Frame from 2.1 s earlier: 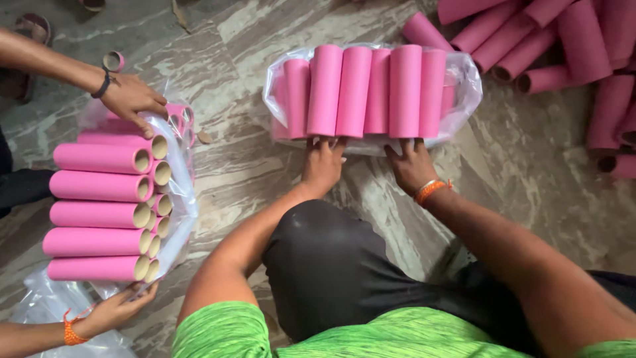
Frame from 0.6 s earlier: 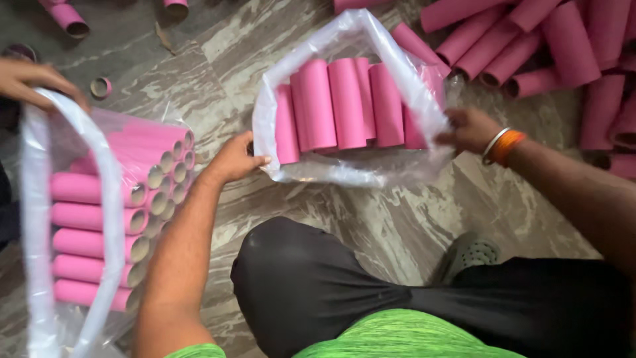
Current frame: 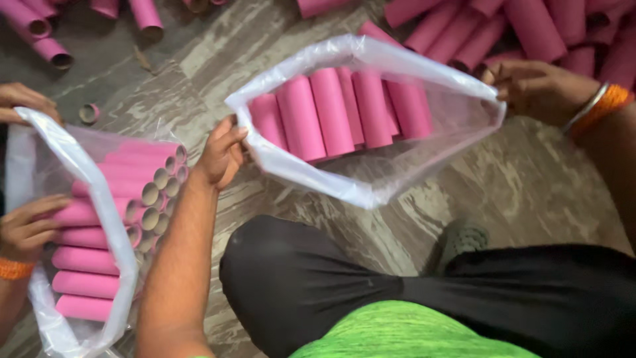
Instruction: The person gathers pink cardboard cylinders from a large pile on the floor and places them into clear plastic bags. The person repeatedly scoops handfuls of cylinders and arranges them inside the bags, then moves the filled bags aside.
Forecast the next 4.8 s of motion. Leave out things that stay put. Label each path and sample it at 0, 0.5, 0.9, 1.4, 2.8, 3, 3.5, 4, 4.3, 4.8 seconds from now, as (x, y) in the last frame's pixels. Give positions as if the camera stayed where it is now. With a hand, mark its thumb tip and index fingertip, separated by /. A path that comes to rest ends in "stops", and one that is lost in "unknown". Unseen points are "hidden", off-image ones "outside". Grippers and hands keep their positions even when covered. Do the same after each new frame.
clear plastic bag of pink cylinders: (356, 117) (411, 104) (397, 108) (378, 109) (387, 116) (410, 126) (423, 122) (414, 127) (397, 117) (368, 114)
pink cardboard cylinder: hidden hidden hidden hidden hidden hidden hidden (381, 138) (304, 126) (293, 131)
left hand: (241, 134)/(244, 121) (254, 126)/(254, 94) (253, 140)/(253, 124) (255, 136)/(252, 136) (451, 102)/(469, 80) (453, 104)/(469, 83) (406, 132)/(414, 116) (285, 159)/(289, 147) (275, 109)/(266, 98) (264, 86)/(254, 72)
right hand: (495, 98)/(481, 93) (581, 67)/(583, 49) (558, 42)/(554, 29) (439, 102)/(448, 88) (538, 92)/(534, 77) (572, 110)/(558, 88) (541, 104)/(542, 78) (349, 141)/(370, 119) (312, 148)/(327, 113) (345, 142)/(342, 125)

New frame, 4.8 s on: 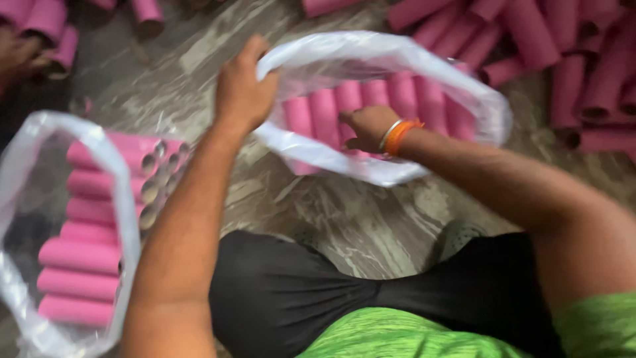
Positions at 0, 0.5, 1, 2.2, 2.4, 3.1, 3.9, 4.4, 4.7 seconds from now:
clear plastic bag of pink cylinders: (378, 107) (386, 116) (388, 120) (411, 114) (413, 93) (410, 99) (372, 78) (370, 99) (364, 88)
small bunch of pink cardboard cylinders: (532, 32) (554, 5) (609, 3) (468, 111) (473, 91) (442, 77) stops
left hand: (278, 72)/(268, 58) (337, 91)/(330, 51) (423, 79)/(429, 26) (457, 35)/(467, 20) (406, 136)/(410, 118) (375, 118)/(389, 61) (279, 42)/(280, 35) (384, 85)/(382, 49) (399, 85)/(396, 50)
right hand: (352, 136)/(349, 118) (502, 55)/(528, 31) (575, 37)/(574, 5) (452, 92)/(468, 78) (433, 99)/(444, 83) (374, 155)/(386, 116) (438, 74)/(455, 29) (416, 211)/(392, 192) (444, 149)/(429, 129)

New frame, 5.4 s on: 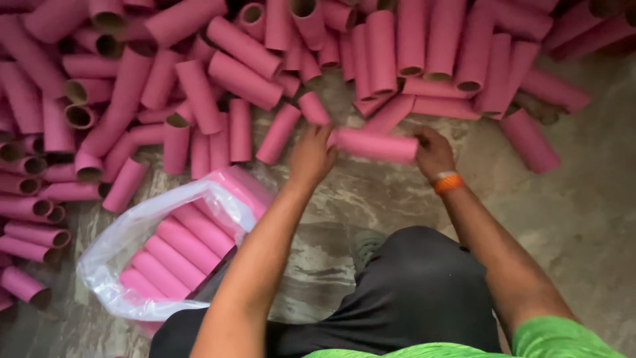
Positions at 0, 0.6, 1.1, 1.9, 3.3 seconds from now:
bunch of pink cardboard cylinders: (315, 111) (331, 80) (313, 117) (311, 105) (355, 75)
bunch of pink cardboard cylinders: (442, 40) (461, 51) (449, 112) (409, 29) (464, 166)
left hand: (336, 149)/(333, 124) (326, 114)/(328, 109) (325, 150)/(320, 140) (328, 142)/(328, 142) (331, 99)/(329, 87)
right hand: (413, 141)/(410, 132) (447, 83)/(446, 74) (468, 89)/(455, 81) (415, 39)/(413, 28) (488, 193)/(479, 180)

